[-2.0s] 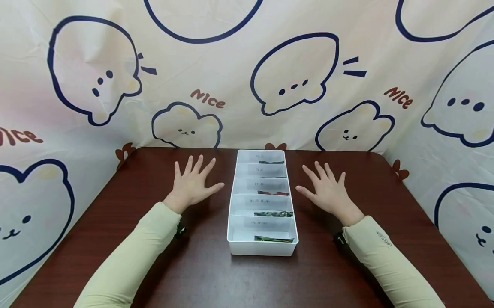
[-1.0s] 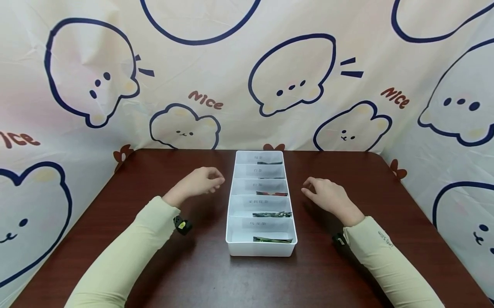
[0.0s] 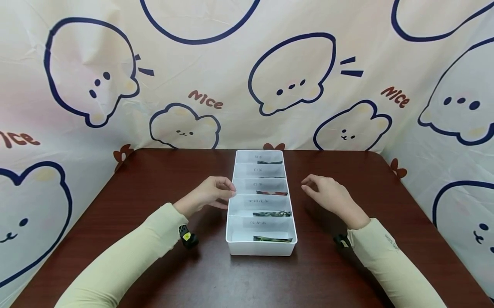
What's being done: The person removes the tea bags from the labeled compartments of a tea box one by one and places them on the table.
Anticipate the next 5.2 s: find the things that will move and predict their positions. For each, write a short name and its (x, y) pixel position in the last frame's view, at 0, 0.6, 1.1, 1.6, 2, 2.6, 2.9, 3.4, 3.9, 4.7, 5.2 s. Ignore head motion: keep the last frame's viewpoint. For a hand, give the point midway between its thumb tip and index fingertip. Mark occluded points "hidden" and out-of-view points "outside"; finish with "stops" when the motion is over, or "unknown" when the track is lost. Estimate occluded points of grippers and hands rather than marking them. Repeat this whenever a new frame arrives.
green tea bag packet: (272, 240) (272, 240) (272, 240) (274, 239) (276, 233) (298, 162) (304, 145) (299, 167) (298, 175) stops
right hand: (298, 186) (287, 215) (281, 244) (286, 243) (288, 233) (307, 151) (308, 133) (299, 157) (298, 166) (297, 169) (299, 153)

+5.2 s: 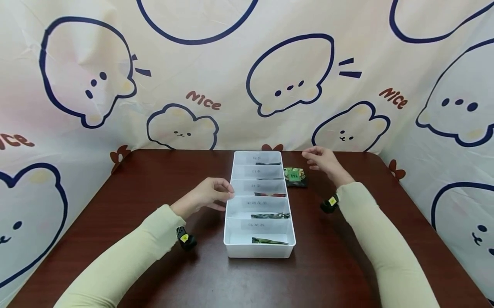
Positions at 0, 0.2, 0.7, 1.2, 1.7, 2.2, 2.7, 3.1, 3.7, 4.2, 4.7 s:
green tea bag packet: (269, 241) (269, 241) (269, 241) (269, 242) (271, 241) (292, 189) (319, 141) (325, 163) (319, 175) stops
right hand: (297, 154) (295, 160) (277, 228) (275, 247) (279, 245) (298, 178) (321, 130) (323, 153) (317, 167) (318, 171) (318, 172)

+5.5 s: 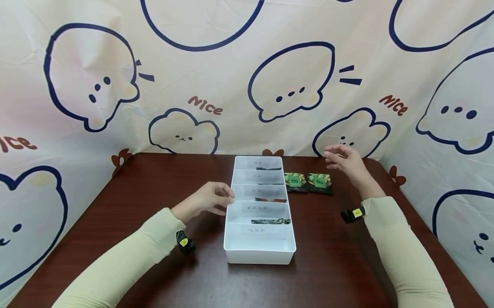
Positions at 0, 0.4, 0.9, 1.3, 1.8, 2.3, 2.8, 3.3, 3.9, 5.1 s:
teal jasmine tea bag packet: (271, 222) (271, 222) (271, 222) (269, 221) (271, 221) (274, 215) (311, 166) (340, 142) (347, 172) (343, 184)
right hand: (319, 152) (301, 175) (281, 215) (278, 226) (282, 225) (285, 210) (321, 157) (347, 133) (351, 164) (345, 177)

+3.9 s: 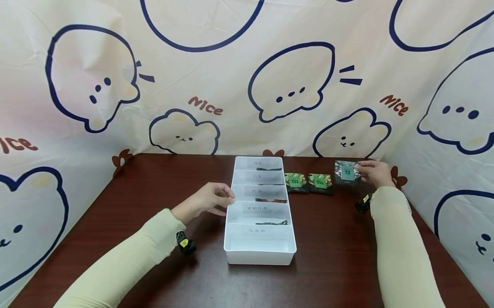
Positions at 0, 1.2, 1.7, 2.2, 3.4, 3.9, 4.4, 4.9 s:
teal jasmine tea bag packet: (347, 173) (344, 185) stops
right hand: (351, 165) (345, 177) (343, 179) (344, 176) (280, 208) (277, 224) (280, 228) (282, 210)

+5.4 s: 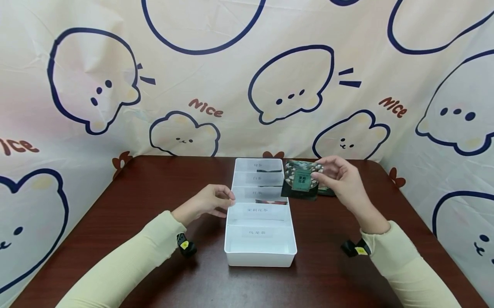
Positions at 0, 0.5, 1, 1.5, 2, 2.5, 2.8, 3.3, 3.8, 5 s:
teal jasmine tea bag packet: (301, 180) (309, 184) (303, 203) (303, 208) stops
right hand: (309, 171) (312, 174) (304, 191) (302, 198) (301, 201) (301, 202) (301, 200) (289, 180) (275, 205) (284, 196)

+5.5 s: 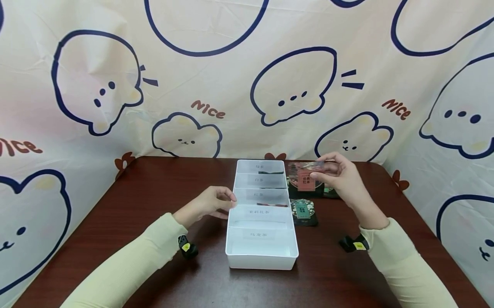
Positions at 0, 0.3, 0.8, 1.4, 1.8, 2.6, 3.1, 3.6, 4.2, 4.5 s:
red tea bag packet: (306, 180) (324, 184) (337, 202) (333, 213) (332, 214) (331, 213) (331, 214) (334, 209) stops
right hand: (310, 168) (326, 170) (336, 188) (330, 202) (329, 205) (328, 205) (329, 205) (315, 185) (277, 206) (278, 209)

